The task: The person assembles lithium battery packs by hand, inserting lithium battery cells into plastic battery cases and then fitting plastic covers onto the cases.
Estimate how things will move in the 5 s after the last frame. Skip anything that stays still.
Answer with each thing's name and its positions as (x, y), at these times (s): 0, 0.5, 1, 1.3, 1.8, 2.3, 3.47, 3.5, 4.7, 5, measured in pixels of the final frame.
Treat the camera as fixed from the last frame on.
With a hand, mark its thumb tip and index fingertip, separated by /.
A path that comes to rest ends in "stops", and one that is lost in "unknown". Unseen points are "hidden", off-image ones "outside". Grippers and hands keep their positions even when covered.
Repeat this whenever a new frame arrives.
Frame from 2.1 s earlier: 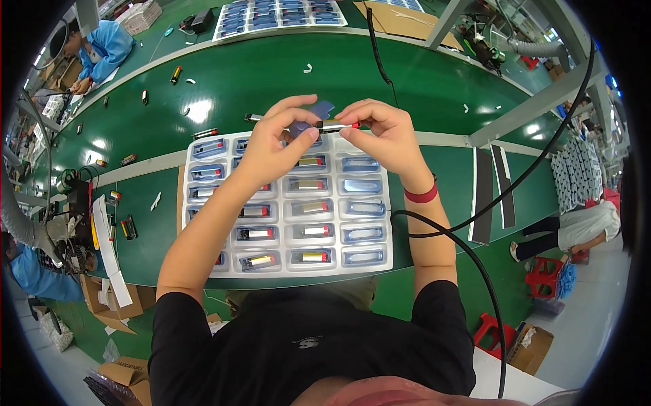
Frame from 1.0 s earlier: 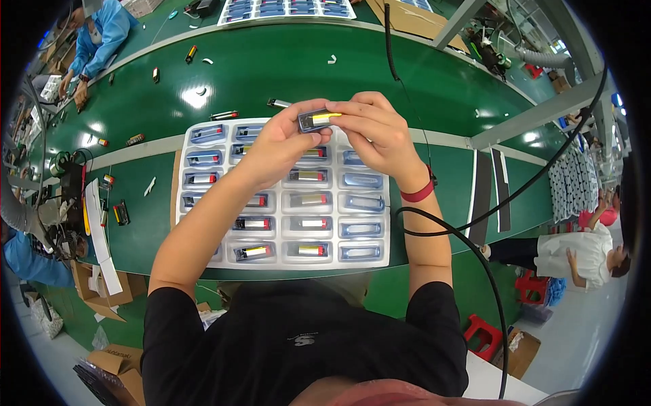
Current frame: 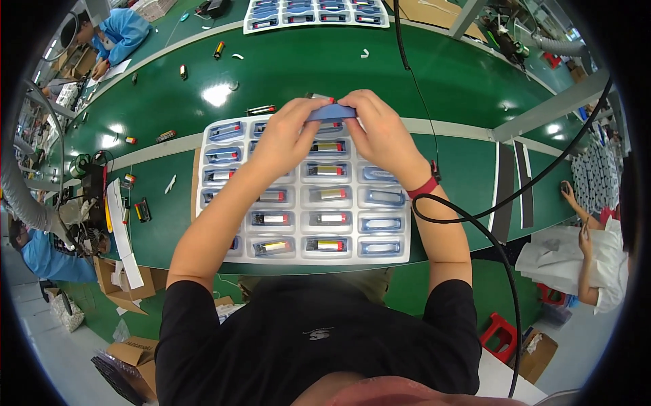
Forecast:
blue plastic battery case: (331, 113) (373, 106) (373, 127) stops
blue plastic battery case: (378, 150) (378, 150) (378, 150) (378, 150) (378, 150) (378, 150) (353, 104) (353, 103) (374, 147) (379, 145)
red-tipped battery cell: (358, 108) (374, 107) (373, 127) stops
red-tipped battery cell: (320, 97) (320, 97) (320, 97) (361, 98) (453, 115) (461, 104) (363, 99) (363, 98) (377, 146) (379, 145)
red-tipped battery cell: (260, 110) (260, 110) (260, 110) (260, 110) (260, 110) (260, 110) hidden hidden (360, 101) (366, 101)
left hand: (315, 121)/(327, 101) (338, 105)/(338, 86) (273, 107)/(273, 97) (336, 95)/(342, 83) (356, 93)/(362, 85) (376, 147)/(377, 139) (344, 87)/(366, 88) (347, 89)/(366, 88) (346, 96)/(343, 91) (353, 100)/(351, 96)
right hand: (348, 118)/(344, 104) (390, 104)/(388, 96) (386, 123)/(385, 117) (382, 99)/(383, 91) (386, 92)/(383, 88) (412, 91)/(412, 85) (376, 108)/(372, 97) (375, 109)/(371, 97) (384, 140)/(380, 136) (387, 140)/(389, 137)

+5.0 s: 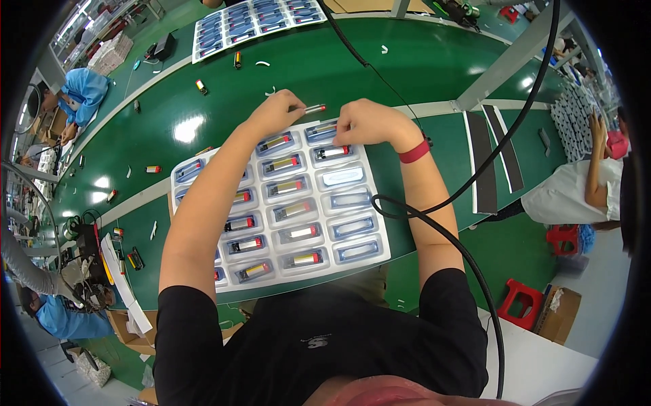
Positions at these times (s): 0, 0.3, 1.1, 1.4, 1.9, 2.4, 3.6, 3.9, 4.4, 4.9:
blue plastic battery case: (342, 177) (342, 177) (342, 177) (342, 177) (342, 174) (302, 125) (287, 112) (295, 100) (331, 159) (336, 176)
red-tipped battery cell: (313, 109) (313, 99) (305, 119) (329, 97) (326, 95) (316, 108) hidden hidden (332, 158) (337, 175)
red-tipped battery cell: (203, 150) (203, 150) (203, 150) (203, 150) (203, 150) (203, 150) (203, 150) (203, 150) (203, 150) (289, 109)
left hand: (305, 110)/(303, 107) (295, 96)/(305, 103) (292, 123)/(295, 113) (309, 138)/(308, 125) (334, 181)/(332, 167) (298, 137)/(296, 108) (278, 124)/(284, 99) (285, 109)/(293, 86) (283, 105)/(281, 99) (282, 111)/(280, 109)
right hand: (344, 142)/(346, 138) (325, 102)/(320, 88) (320, 119)/(315, 114) (341, 95)/(339, 90) (342, 94)/(338, 86) (339, 107)/(335, 97) (311, 112)/(300, 95) (316, 98)/(310, 83) (337, 135)/(335, 129) (356, 149)/(353, 148)

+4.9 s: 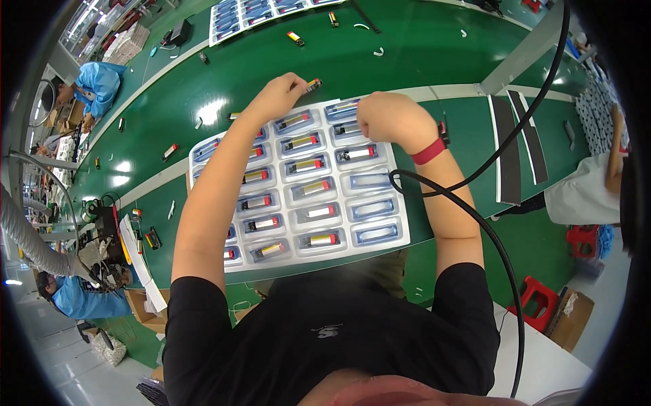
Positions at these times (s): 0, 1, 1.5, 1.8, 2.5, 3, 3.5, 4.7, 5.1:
blue plastic battery case: (369, 181) (333, 123) (306, 97) (306, 97) (304, 94) (300, 100) (326, 74) (365, 178) (365, 178)
blue plastic battery case: (373, 208) (373, 208) (373, 208) (373, 208) (373, 208) (373, 208) (373, 208) (378, 209) (332, 132)
red-tipped battery cell: (310, 86) (341, 70) (297, 90) (294, 98) (302, 93) hidden hidden (366, 178) (366, 178)
red-tipped battery cell: (235, 116) (235, 116) (235, 116) (235, 116) hidden hidden hidden (356, 73) (349, 70)
left hand: (303, 88)/(301, 86) (314, 109)/(328, 104) (278, 86)/(310, 76) (278, 90)/(313, 78) (298, 101)/(306, 79) (288, 111)/(293, 89) (316, 84)/(322, 67) (369, 220)/(368, 209) (320, 127)/(329, 111)
right hand: (379, 128)/(375, 126) (358, 67)/(352, 51) (341, 90)/(330, 72) (335, 94)/(328, 80) (324, 89)/(313, 70) (318, 103)/(305, 86) (340, 79)/(335, 64) (365, 70)/(356, 61) (363, 73)/(355, 55)

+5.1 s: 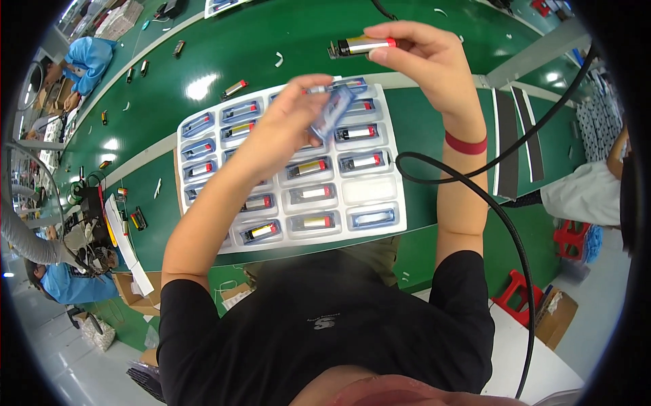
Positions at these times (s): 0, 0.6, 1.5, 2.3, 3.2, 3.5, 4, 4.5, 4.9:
blue plastic battery case: (332, 112) (290, 74) (301, 91) (302, 86) (374, 130) (368, 135) (381, 170) (370, 185) (370, 185)
red-tipped battery cell: (363, 46) (333, 84) (308, 86) (307, 80) hidden hidden (383, 170) (371, 185) (371, 185)
red-tipped battery cell: (234, 89) (234, 89) (234, 89) (234, 89) (234, 89) (234, 89) (234, 89) (349, 63) (396, 142)
left hand: (320, 106)/(330, 89) (311, 107)/(309, 85) (261, 60)/(316, 65) (291, 82)/(315, 71) (341, 141)/(372, 120) (345, 138)/(366, 117) (361, 161)/(384, 134) (340, 71)/(341, 62) (368, 152)/(381, 123)
right hand: (373, 52)/(366, 33) (341, 78)/(334, 72) (328, 92)/(318, 73) (326, 87)/(309, 81) (391, 142)/(387, 123) (388, 150)/(389, 128) (404, 172)/(403, 159) (400, 157)/(404, 137) (402, 133)/(398, 114)

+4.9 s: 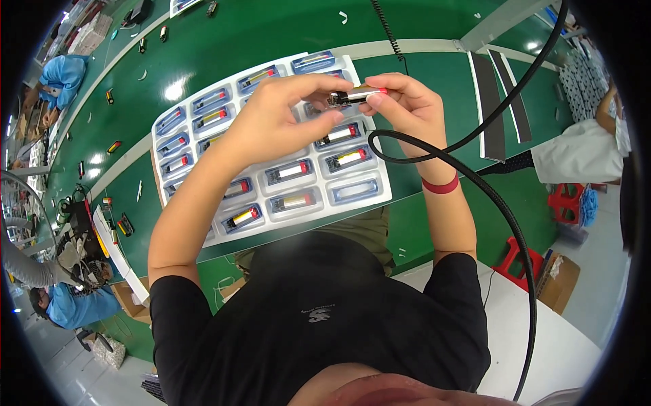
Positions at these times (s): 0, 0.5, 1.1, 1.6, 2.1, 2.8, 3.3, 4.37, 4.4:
blue plastic battery case: (354, 190) (366, 187) (317, 126) (320, 124) (326, 122) (317, 132) (358, 177) (351, 194) (352, 194)
red-tipped battery cell: (358, 95) (397, 119) (319, 124) (294, 127) (289, 127) (322, 180) (338, 208) hidden hidden
left hand: (338, 119)/(348, 88) (352, 197)/(353, 191) (295, 99)/(324, 106) (288, 95)/(333, 109) (317, 137)/(330, 114) (305, 147)/(310, 116) (164, 176)/(159, 166) (163, 166)/(172, 144) (163, 165)/(173, 144)
right hand: (373, 97)/(367, 79) (407, 124)/(404, 107) (364, 134)/(360, 119) (350, 130)/(345, 119) (347, 133)/(346, 98) (337, 136)/(334, 116) (377, 174)/(377, 164) (365, 96)/(355, 89) (364, 95)/(356, 88)

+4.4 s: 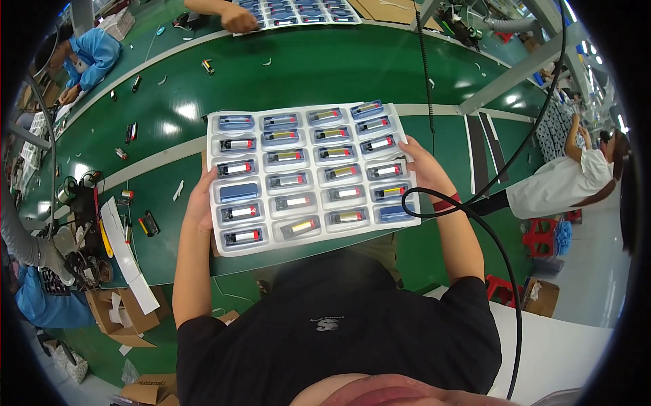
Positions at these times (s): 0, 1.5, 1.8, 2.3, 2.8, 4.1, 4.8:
white tray of battery cases: (311, 173) (352, 60) (353, 63) (353, 63) (353, 63) hidden hidden
blue plastic battery case: (367, 108) (384, 30) (396, 40) (396, 40) hidden hidden hidden
blue plastic battery case: (373, 125) (389, 38) (402, 48) (402, 48) hidden hidden hidden
blue plastic battery case: (378, 144) (396, 48) (409, 59) (409, 59) hidden hidden hidden
blue plastic battery case: (386, 171) (405, 60) (415, 71) (415, 71) hidden hidden hidden
blue plastic battery case: (391, 193) (412, 75) (419, 81) (419, 81) hidden hidden hidden
blue plastic battery case: (394, 212) (417, 87) (424, 93) (424, 93) hidden hidden hidden
red-tipped battery cell: (368, 107) (384, 32) hidden hidden hidden hidden hidden
red-tipped battery cell: (374, 124) (390, 42) (405, 50) hidden hidden hidden hidden
red-tipped battery cell: (379, 143) (397, 50) (412, 61) hidden hidden hidden hidden
red-tipped battery cell: (387, 171) (406, 64) (419, 75) hidden hidden hidden hidden
red-tipped battery cell: (391, 192) (413, 81) (424, 87) hidden hidden hidden hidden
yellow-sided battery cell: (202, 126) (202, 126) (202, 126) (234, 104) (168, 184) hidden hidden
white tray of empty blue cases: hidden hidden hidden (256, 317) (256, 317) (275, 322) (268, 327)
left hand: (217, 169)/(225, 153) (285, 54)/(284, 42) (288, 60)/(285, 53) (167, 128)/(153, 126) (166, 183)/(170, 163) (293, 335)/(305, 339) (285, 350)/(287, 335)
right hand: (400, 143)/(390, 137) (411, 49)/(402, 44) (425, 59)/(427, 56) (264, 108)/(258, 100) (192, 182)/(187, 173) (188, 306)/(185, 307) (253, 305)/(244, 289)

